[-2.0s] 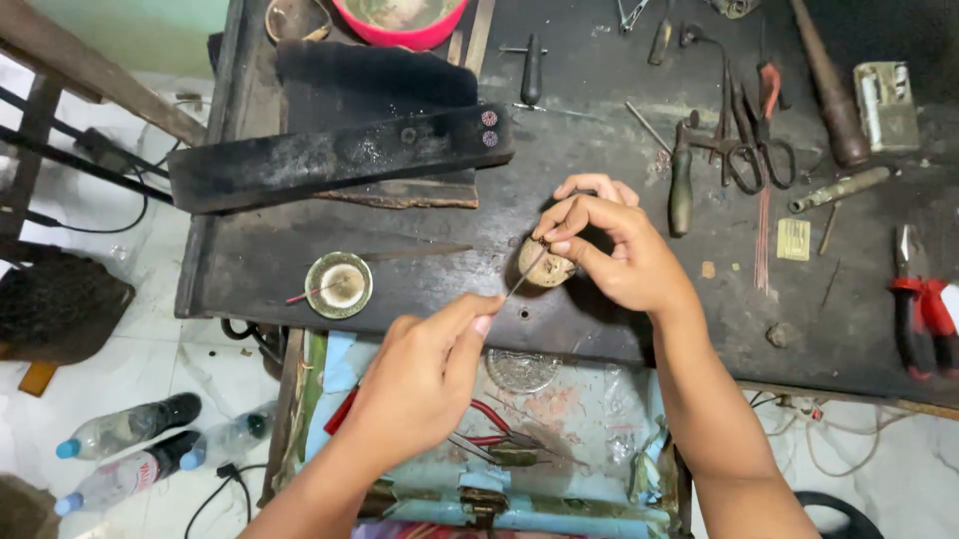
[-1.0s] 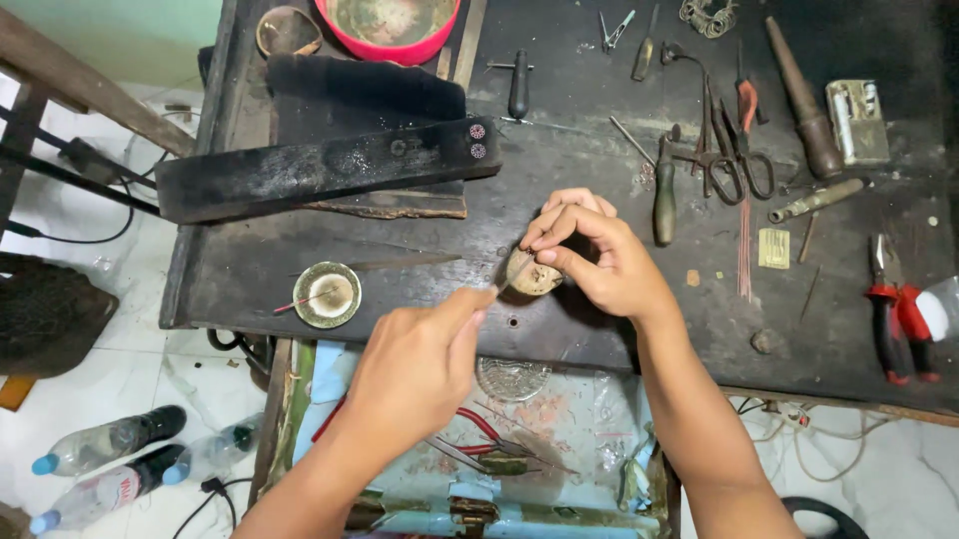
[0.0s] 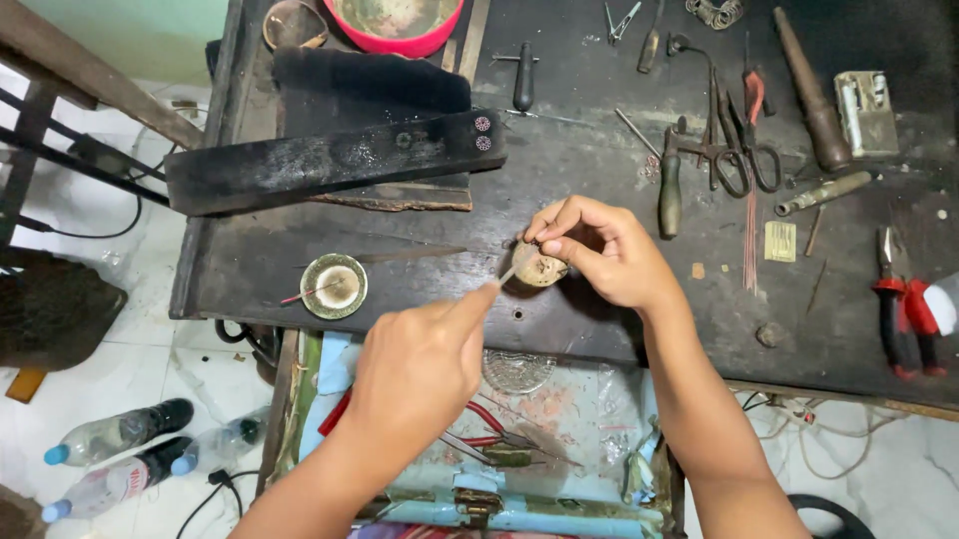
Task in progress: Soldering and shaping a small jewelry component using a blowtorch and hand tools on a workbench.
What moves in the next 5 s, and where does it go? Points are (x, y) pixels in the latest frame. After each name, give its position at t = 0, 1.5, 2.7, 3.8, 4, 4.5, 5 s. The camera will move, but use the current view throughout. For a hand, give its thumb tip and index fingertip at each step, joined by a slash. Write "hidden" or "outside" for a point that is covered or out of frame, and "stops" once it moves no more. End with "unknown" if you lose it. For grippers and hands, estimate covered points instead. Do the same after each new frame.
thin metal needle file: (511, 273) (523, 265) (515, 283) (529, 253) (523, 275) (530, 264) (533, 265)
left hand: (478, 316)/(505, 292) (491, 308)/(513, 284) (483, 321)/(514, 304) (504, 302)/(521, 275) (499, 323)/(511, 295) (505, 313)/(528, 294) (510, 308)/(531, 293)

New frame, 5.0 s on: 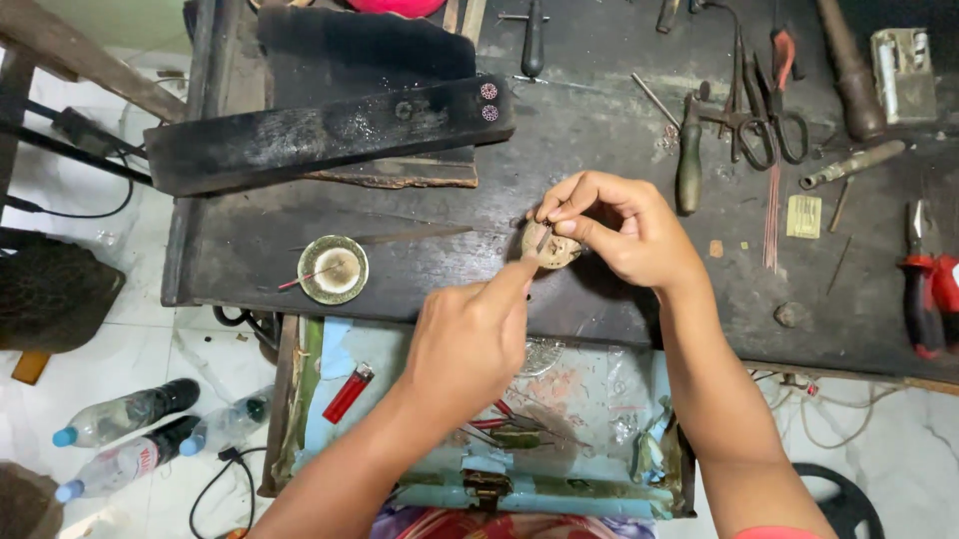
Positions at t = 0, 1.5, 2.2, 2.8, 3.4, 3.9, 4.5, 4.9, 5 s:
thin metal needle file: (541, 246) (532, 235) (524, 251) (518, 266) (548, 220) (533, 240) (513, 259) (541, 233) (540, 238)
left hand: (515, 291)/(537, 275) (495, 286)/(521, 266) (490, 299)/(509, 270) (485, 303)/(513, 282) (515, 260)/(537, 248) (500, 280)/(524, 262) (478, 293)/(510, 278) (506, 275)/(531, 259) (509, 282)/(534, 263)

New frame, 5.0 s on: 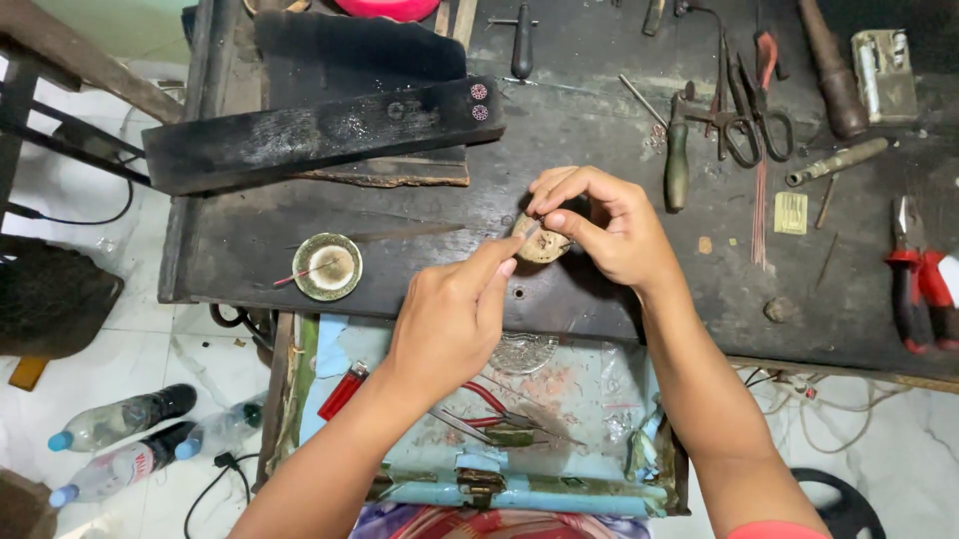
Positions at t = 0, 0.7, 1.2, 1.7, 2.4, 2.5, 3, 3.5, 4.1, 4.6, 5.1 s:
thin metal needle file: (530, 229) (531, 221) (504, 250) (524, 230) (500, 245) (480, 260) (504, 253) (524, 225) (520, 222) (484, 267) (506, 248)
left hand: (500, 272)/(525, 254) (494, 255)/(525, 241) (468, 285)/(494, 269) (487, 277)/(513, 255) (459, 298)/(475, 264) (435, 323)/(448, 288) (464, 316)/(473, 281) (487, 272)/(516, 258) (483, 268)/(502, 242) (445, 330)/(455, 298) (467, 306)/(478, 275)

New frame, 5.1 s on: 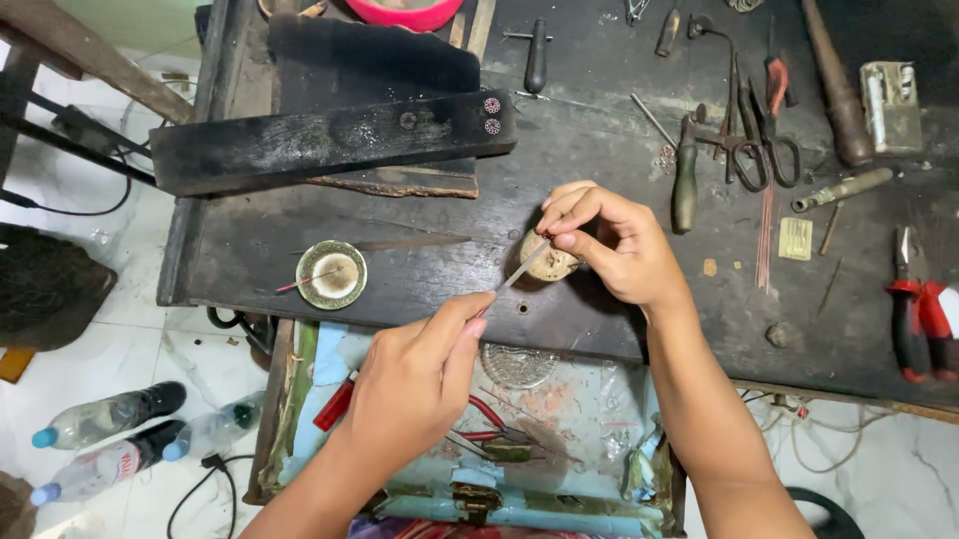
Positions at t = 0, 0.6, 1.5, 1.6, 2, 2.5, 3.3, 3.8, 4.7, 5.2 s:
thin metal needle file: (515, 275) (530, 260) (483, 292) (479, 294) (495, 287) (502, 276) (523, 276) (536, 253) (515, 273) (524, 275)
left hand: (476, 333)/(487, 302) (483, 301)/(513, 289) (440, 347)/(454, 315) (440, 342)/(454, 311) (458, 343)/(469, 306) (461, 333)/(472, 298) (496, 312)/(517, 294) (506, 290)/(527, 274) (482, 307)/(509, 292) (489, 325)/(512, 315)
right hand: (555, 244)/(566, 240) (547, 239)/(551, 236) (553, 245)/(559, 239) (555, 245)/(561, 240) (554, 241)/(558, 232) (552, 239)/(557, 234) (547, 234)/(550, 232) stops

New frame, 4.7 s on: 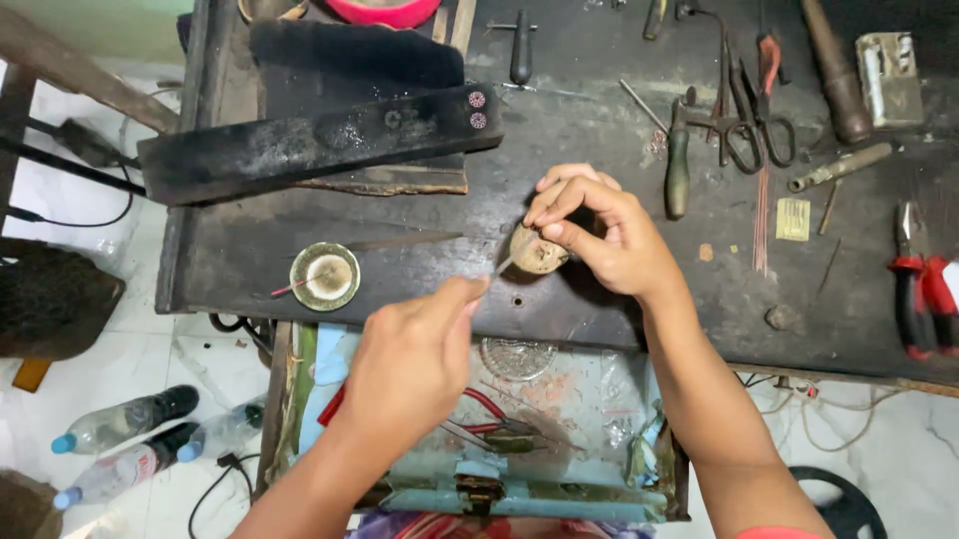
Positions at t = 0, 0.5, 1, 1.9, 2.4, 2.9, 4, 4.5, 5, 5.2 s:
thin metal needle file: (506, 262) (515, 263) (505, 269) (516, 239) (518, 240) (522, 241) (480, 271) (488, 265) (517, 236) (520, 242)
left hand: (473, 297)/(501, 282) (481, 315)/(504, 304) (477, 307)/(497, 300) (478, 292)/(497, 291) (481, 287)/(503, 278) (488, 288)/(508, 287) (434, 340)/(451, 309) (451, 329)/(458, 296) (482, 287)/(499, 255) (478, 292)/(511, 278)

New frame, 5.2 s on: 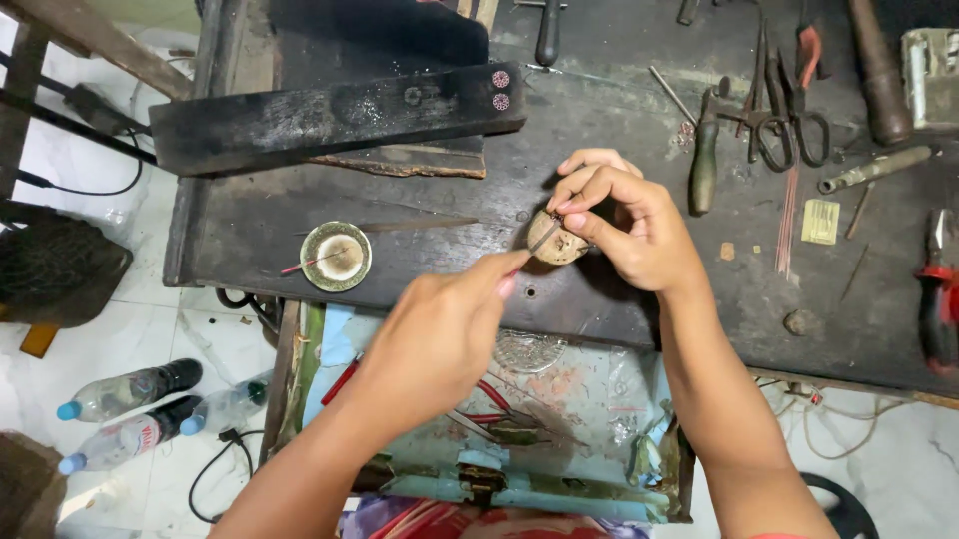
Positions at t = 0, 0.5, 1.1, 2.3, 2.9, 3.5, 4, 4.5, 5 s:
thin metal needle file: (541, 241) (545, 233) (530, 251) (543, 230) (486, 274) (544, 238) (551, 239) (541, 240) (549, 240)
left hand: (497, 290)/(530, 277) (507, 273)/(537, 261) (494, 289)/(517, 275) (502, 274)/(525, 266) (440, 337)/(453, 306) (508, 279)/(530, 260) (516, 282)/(542, 271) (500, 282)/(525, 269) (511, 288)/(530, 277)

